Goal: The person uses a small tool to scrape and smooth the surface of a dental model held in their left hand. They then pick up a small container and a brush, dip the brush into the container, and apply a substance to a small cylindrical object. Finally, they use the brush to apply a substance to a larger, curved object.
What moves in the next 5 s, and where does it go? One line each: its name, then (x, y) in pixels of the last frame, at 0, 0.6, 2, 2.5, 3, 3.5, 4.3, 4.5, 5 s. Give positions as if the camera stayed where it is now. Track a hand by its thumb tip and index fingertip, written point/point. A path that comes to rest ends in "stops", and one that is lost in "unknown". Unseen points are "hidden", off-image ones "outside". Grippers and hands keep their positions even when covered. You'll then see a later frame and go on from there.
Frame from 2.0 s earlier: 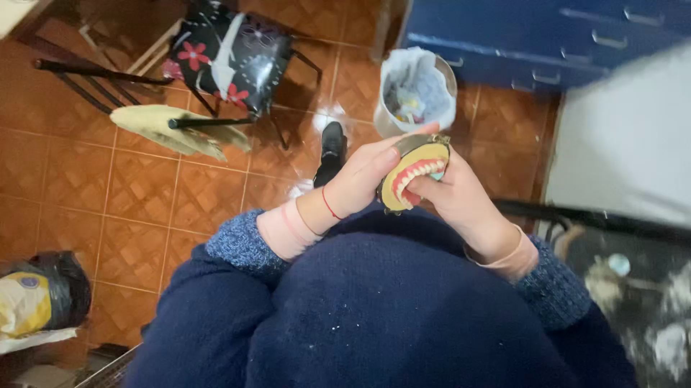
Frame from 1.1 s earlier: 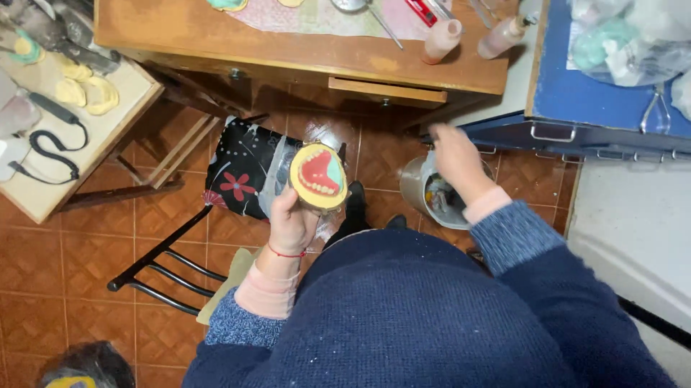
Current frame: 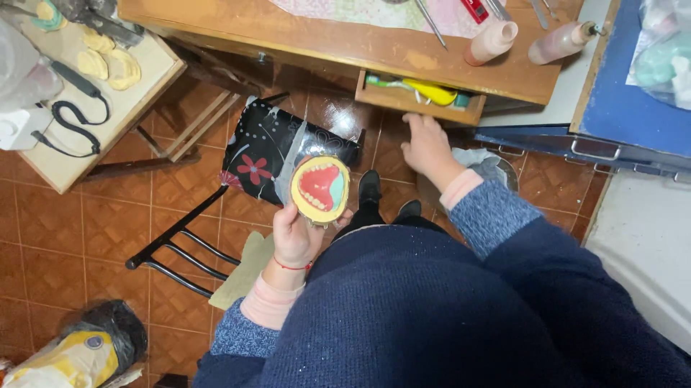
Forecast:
denture model in a metal flask: (321, 189) (333, 189) outside outside (664, 282) (663, 282) outside outside (678, 297)
small wooden drawer: (420, 97) (410, 129) stops
yellow utility knife: (430, 92) (420, 104) outside outside (690, 329) (674, 321) outside outside (659, 324)
left hand: (290, 197)/(312, 163) (305, 202)/(324, 150) outside outside (667, 266)/(681, 248) (668, 272)/(677, 239) outside outside (680, 307)/(682, 244)
right hand: (406, 146)/(409, 116) (416, 117)/(424, 102) outside (654, 336)/outside (634, 309)/(677, 327) (628, 303)/(655, 316) (648, 338)/outside (642, 323)/(683, 321) (620, 307)/(634, 310)

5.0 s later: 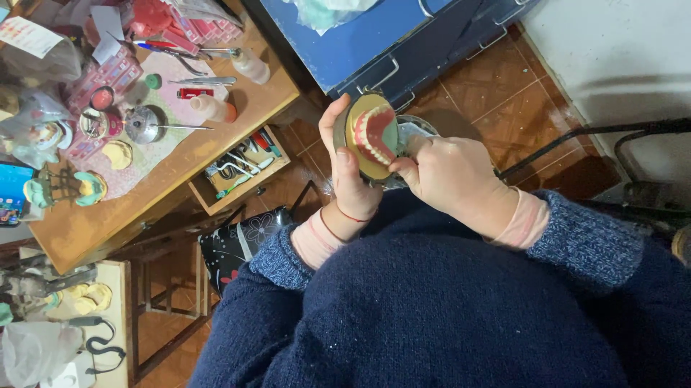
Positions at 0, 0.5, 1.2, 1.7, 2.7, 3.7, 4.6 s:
denture model in a metal flask: (368, 137) (373, 151) (392, 159) (391, 164) (387, 171) (382, 161) (400, 160)
yellow utility knife: (426, 151) (459, 122) (435, 159) (431, 162) (432, 155) (441, 159) (461, 136)
left hand: (346, 151)/(344, 103) (330, 161)/(373, 92) (366, 185)/(371, 118) (369, 189)/(374, 119) (376, 199)/(374, 135) (339, 161)/(379, 99) (359, 158)/(401, 115)
right hand: (392, 166)/(416, 155) (462, 127)/(468, 116) (432, 155)/(436, 148) (421, 165)/(434, 153) (424, 164)/(431, 154) (435, 150)/(441, 143) (446, 144)/(429, 133)

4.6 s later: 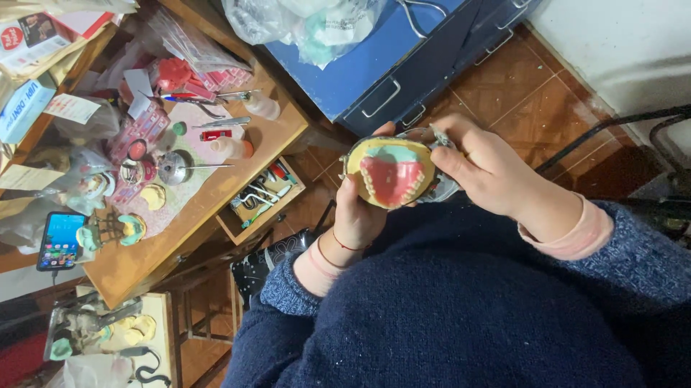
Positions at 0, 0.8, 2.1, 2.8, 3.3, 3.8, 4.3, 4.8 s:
denture model in a metal flask: (390, 172) (386, 173) (383, 181) (390, 184) (395, 185) (391, 189) (365, 167) (365, 171)
yellow utility knife: (449, 143) (440, 164) (438, 166) (439, 174) (438, 163) (453, 151) (469, 127) (467, 146)
left hand: (346, 175)/(390, 128) (354, 178)/(384, 130) (353, 187)/(382, 141) (357, 184)/(394, 148) (376, 191)/(393, 149) (356, 187)/(398, 149) (321, 166)/(369, 133) (310, 152)/(393, 140)
right hand: (433, 153)/(418, 143) (429, 169)/(449, 156) (425, 174)/(439, 164) (428, 184)/(440, 158) (432, 175)/(445, 156) (428, 158)/(446, 134) (459, 136)/(463, 113) (451, 151)/(472, 152)

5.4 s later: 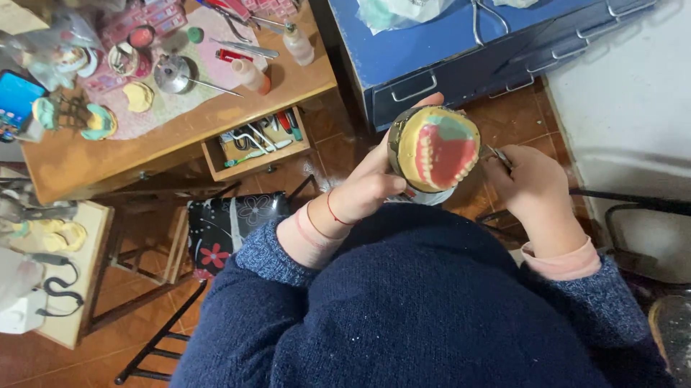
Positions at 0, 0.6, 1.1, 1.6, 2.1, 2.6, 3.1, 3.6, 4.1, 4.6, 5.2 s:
denture model in a metal flask: (436, 149) (437, 164) (428, 168) (414, 164) (398, 170) (316, 152) (181, 203) (184, 239) (154, 248) (189, 188) (427, 187)
small wooden drawer: (256, 143) (256, 143) (256, 143) (256, 143) (256, 143) (256, 143) (256, 143) (256, 143) (258, 140) (268, 157) (268, 157)
yellow utility knife: (503, 161) (517, 138) (492, 141) (526, 130) (486, 129) (463, 155) (373, 140) (288, 126) (259, 130) hidden hidden
left hand: (407, 192)/(438, 98) (405, 175)/(449, 117) (397, 164)/(439, 145) (385, 162)/(435, 142) (381, 149)/(418, 155) (259, 138)/(322, 139) (113, 225)/(168, 187) (110, 258)/(149, 221) (73, 259)/(114, 221) (116, 170)/(171, 164) (419, 129)/(451, 162)
right hand: (486, 159)/(500, 166) (481, 168)/(490, 86) (461, 175)/(455, 109) (495, 127)/(515, 142) (451, 145)/(450, 106) (453, 160)/(461, 159) (377, 177)/(395, 154) (261, 155)/(251, 151) (286, 164)/(280, 149) (351, 160)/(363, 164) (491, 273)/(484, 290)

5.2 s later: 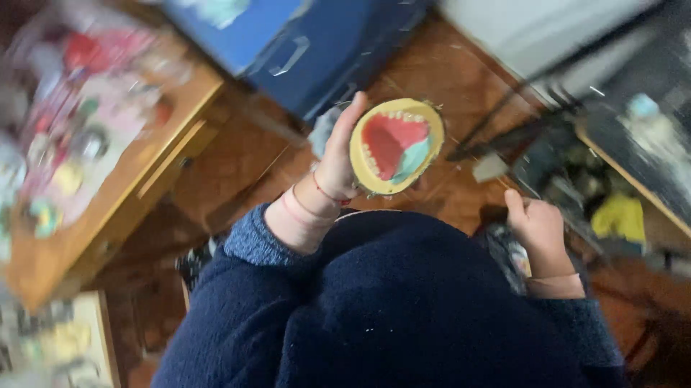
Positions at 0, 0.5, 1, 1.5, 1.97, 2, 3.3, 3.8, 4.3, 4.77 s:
denture model in a metal flask: (397, 145) (634, 189) outside outside outside stops
small white cap cup: hidden outside outside (687, 113) (688, 117) (681, 119) (281, 295) (266, 276) (252, 227) (257, 228)
blue paintbrush: hidden hidden outside outside hidden hidden (264, 255) (257, 124) (208, 196) (217, 215)
open plastic bottle of pink liquid: (149, 111) (149, 111) (149, 111) (149, 111) (149, 111) (149, 111) (149, 111) (218, 165) (124, 317) (126, 334)
left hand: (355, 96)/(404, 110) (633, 136)/(644, 182) outside outside outside outside (279, 330)/(256, 322) (251, 306)/(222, 299) (230, 274)/(196, 264) (232, 284)/(198, 275)
right hand: (510, 194)/(514, 213) (635, 232)/outside outside outside outside outside (258, 284)/(258, 274) (245, 153)/(234, 123) (214, 239)/(175, 247) (213, 256)/(186, 274)

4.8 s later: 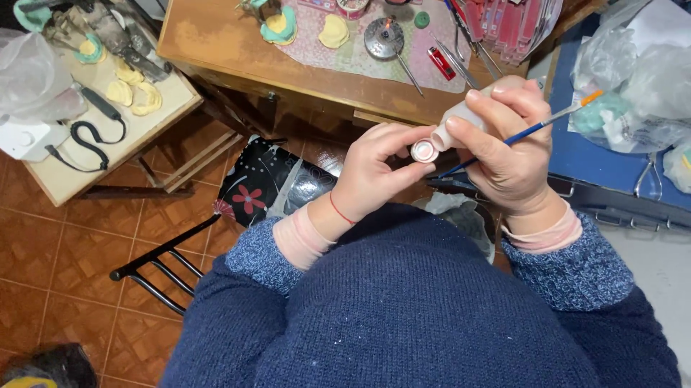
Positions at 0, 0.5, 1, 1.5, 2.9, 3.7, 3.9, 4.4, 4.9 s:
small white cap cup: (424, 151) (424, 153) (424, 153) (425, 150) (441, 187) outside outside outside outside
blue paintbrush: (520, 135) (519, 143) (519, 147) (519, 144) (547, 203) outside outside outside outside
open plastic bottle of pink liquid: (475, 114) (478, 114) (480, 113) (480, 111) (494, 80) hidden hidden hidden hidden
left hand: (429, 167)/(433, 130) (427, 172)/(430, 132) (429, 170)/(433, 133) (429, 169)/(432, 132) (438, 200)/(447, 171) outside outside outside outside
right hand: (450, 137)/(448, 123) (448, 139)/(443, 131) (457, 135)/(442, 133) (452, 134)/(444, 132) (544, 187)/(543, 161) outside outside outside outside

